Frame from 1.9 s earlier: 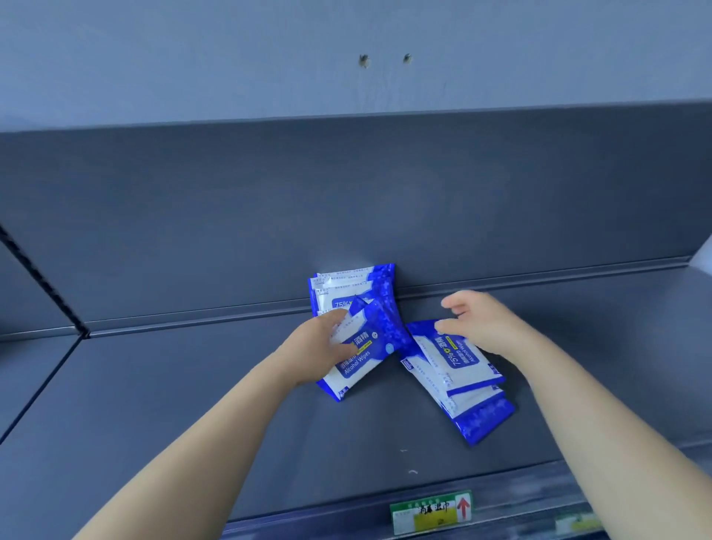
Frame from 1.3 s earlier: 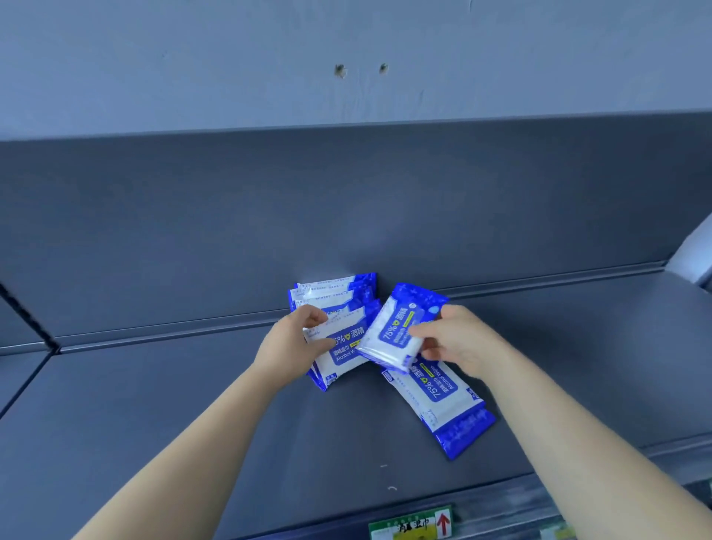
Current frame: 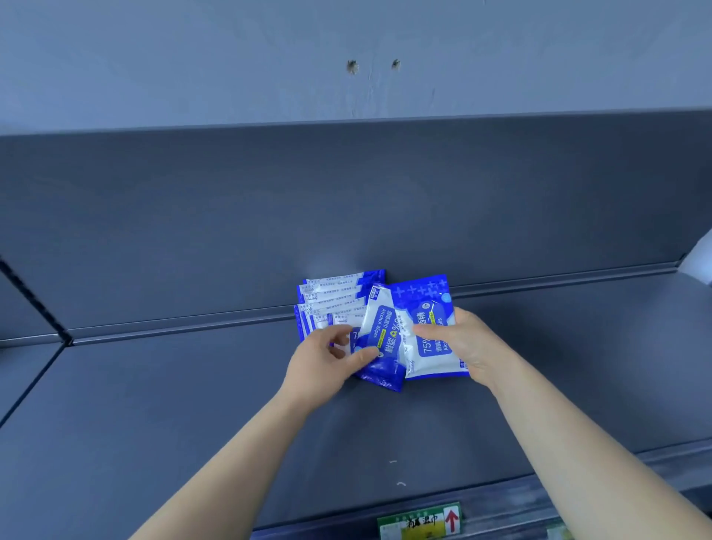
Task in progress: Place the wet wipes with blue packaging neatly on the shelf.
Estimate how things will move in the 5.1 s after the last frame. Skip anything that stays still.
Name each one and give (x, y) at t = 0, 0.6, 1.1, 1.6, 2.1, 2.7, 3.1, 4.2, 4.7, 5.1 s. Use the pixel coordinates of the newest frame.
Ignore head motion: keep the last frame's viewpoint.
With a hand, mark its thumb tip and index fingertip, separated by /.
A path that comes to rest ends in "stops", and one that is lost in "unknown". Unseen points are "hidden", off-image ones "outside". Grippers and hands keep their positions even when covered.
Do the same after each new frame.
blue and white alcohol wipes pack: (384, 337) (353, 338) (349, 350) (357, 337) (343, 325) hidden hidden hidden hidden hidden
blue and white alcohol wipes pack: (429, 327) (418, 317) (412, 334) (380, 366) (352, 361) (355, 364) (353, 354) (356, 345) (358, 362) (346, 381)
left hand: (373, 344)/(356, 332) (333, 342)/(330, 338) (337, 367)/(345, 354) (357, 379)/(338, 370) (348, 361)/(328, 330) (303, 367)/(307, 368) (330, 366)/(314, 342) (355, 334)/(338, 301) (346, 333)/(316, 293) (419, 428)/(412, 413)
right hand: (412, 332)/(412, 319) (418, 306)/(408, 307) (424, 349)/(432, 327) (392, 383)/(413, 326) (360, 373)/(366, 311) (366, 373)/(371, 323) (362, 364)/(390, 293) (360, 356)/(367, 295) (371, 359)/(400, 292) (490, 435)/(500, 397)

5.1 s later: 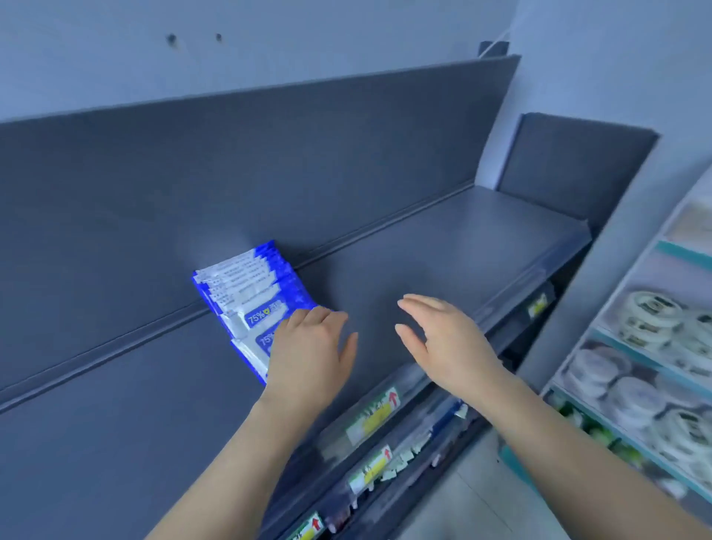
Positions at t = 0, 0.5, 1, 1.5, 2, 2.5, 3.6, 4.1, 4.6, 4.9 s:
left hand: (350, 343)/(340, 338) outside unknown
right hand: (399, 321)/(396, 295) outside unknown

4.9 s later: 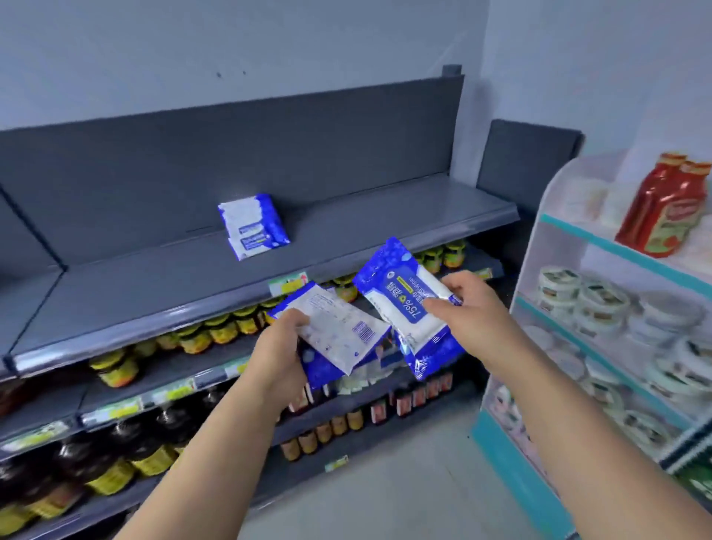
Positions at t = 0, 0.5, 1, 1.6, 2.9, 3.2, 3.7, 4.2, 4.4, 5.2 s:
bunch of blue and white wipes packs: (332, 331) (254, 250) (263, 244) (257, 222) (264, 236) (247, 236) (252, 239) (237, 230) (239, 231) (245, 236)
bunch of blue and white wipes packs: (409, 305) (315, 221) (316, 229) (286, 211) (290, 195) (278, 219) (279, 221) (271, 222) (287, 211) (292, 231)
left hand: (312, 323)/(327, 314) (245, 241)/(241, 240) (263, 233)/(254, 235) (246, 208)/(253, 208) (259, 225)/(260, 227) (249, 231)/(250, 233) (244, 244)/(237, 243) (246, 233)/(243, 228) (236, 233)/(232, 230) (238, 240)/(244, 233)
right hand: (424, 298)/(431, 290) (327, 217)/(331, 215) (325, 228)/(328, 228) (291, 214)/(285, 218) (297, 201)/(291, 202) (291, 224)/(288, 220) (289, 224)/(294, 223) (277, 226)/(278, 223) (294, 219)/(289, 214) (299, 232)/(295, 230)

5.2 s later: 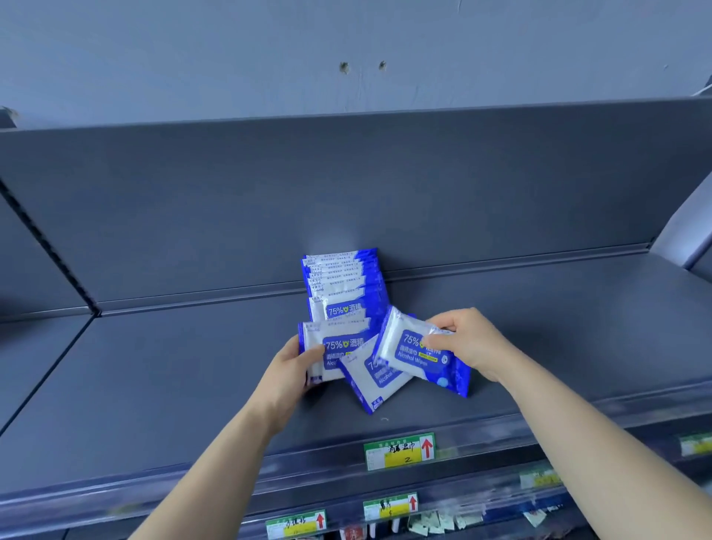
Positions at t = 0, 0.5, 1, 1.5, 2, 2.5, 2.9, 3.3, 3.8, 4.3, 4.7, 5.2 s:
bunch of blue and white wipes packs: (339, 347) (344, 340) (354, 329) (365, 320) (360, 326) (354, 313) (351, 303) (354, 309) (341, 327) hidden hidden hidden
bunch of blue and white wipes packs: (421, 353) (399, 376) (380, 382) (366, 356) (368, 354) (363, 346) (354, 339) (356, 349) (350, 353) stops
left hand: (326, 346)/(336, 333) (359, 398)/(338, 345) (369, 408)/(350, 346) (356, 377)/(348, 321) (353, 367)/(326, 304) (347, 353)/(327, 339) (337, 346)/(323, 315) (339, 351)/(326, 327) (409, 395)/(412, 391) unknown
right hand: (425, 342)/(418, 338) (395, 371)/(393, 334) (391, 388)/(387, 338) (384, 359)/(374, 315) (380, 359)/(364, 315) (381, 350)/(383, 326) (364, 339)/(377, 296) (371, 347)/(387, 309) (485, 411)/(498, 377) unknown

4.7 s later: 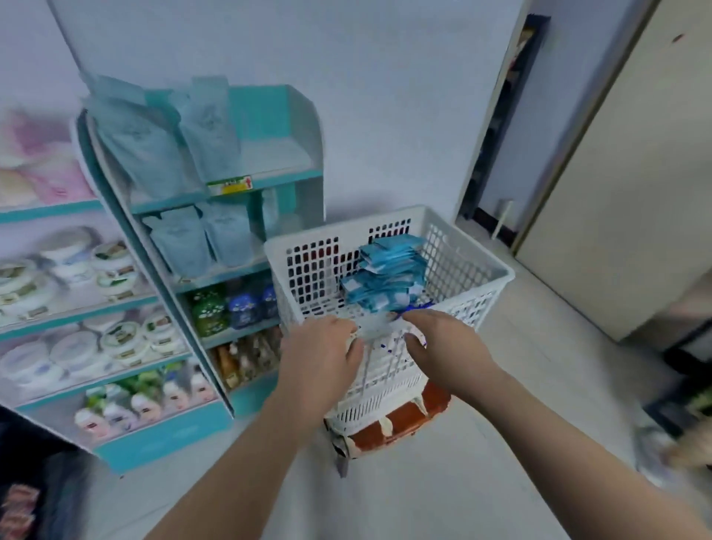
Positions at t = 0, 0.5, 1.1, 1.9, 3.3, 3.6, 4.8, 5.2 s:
bunch of blue and white wipes packs: hidden (412, 311) (412, 344) (395, 331) (259, 282) outside hidden hidden
bunch of blue and white wipes packs: hidden (439, 296) (442, 315) (435, 308) (306, 212) (84, 276) hidden hidden
left hand: (362, 329)/(359, 330) (395, 280)/(389, 285) (407, 334)/(395, 326) (393, 323)/(387, 323) (267, 282)/(236, 291) outside unknown
right hand: (404, 329)/(397, 307) (432, 272)/(426, 267) (424, 298)/(417, 298) (438, 297)/(437, 298) (308, 215)/(307, 218) (86, 291)/(79, 288) unknown

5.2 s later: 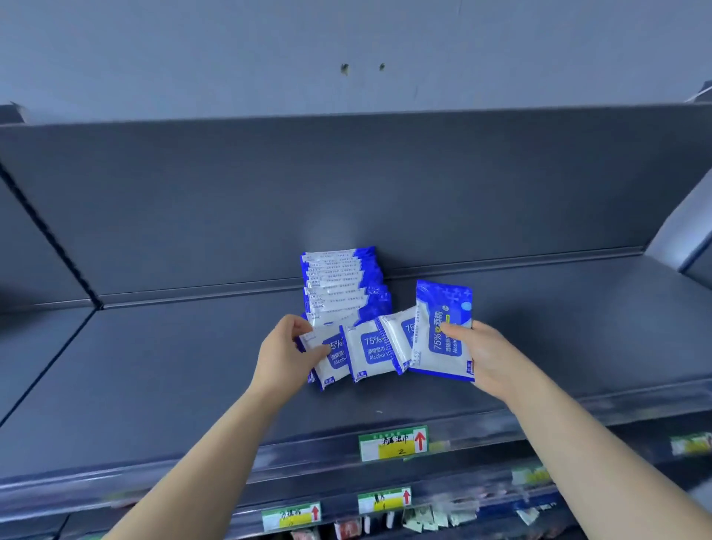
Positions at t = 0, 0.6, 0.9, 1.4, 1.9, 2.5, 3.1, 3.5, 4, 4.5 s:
bunch of blue and white wipes packs: (332, 352) (324, 352) (316, 354) (337, 348) (349, 338) (352, 327) hidden hidden hidden hidden
bunch of blue and white wipes packs: (428, 332) (395, 359) (395, 353) (379, 371) (359, 382) (362, 386) (361, 396) (361, 396) hidden hidden
left hand: (326, 344)/(313, 334) (328, 348)/(317, 343) (344, 370)/(315, 341) (337, 363)/(322, 346) (348, 395)/(319, 324) (348, 389)/(332, 343) (392, 343)/(388, 331) outside unknown
right hand: (436, 326)/(430, 325) (398, 352)/(407, 350) (406, 350)/(414, 353) (380, 377)/(407, 368) (365, 394)/(364, 321) (361, 379)/(371, 320) (445, 340)/(447, 306) outside unknown

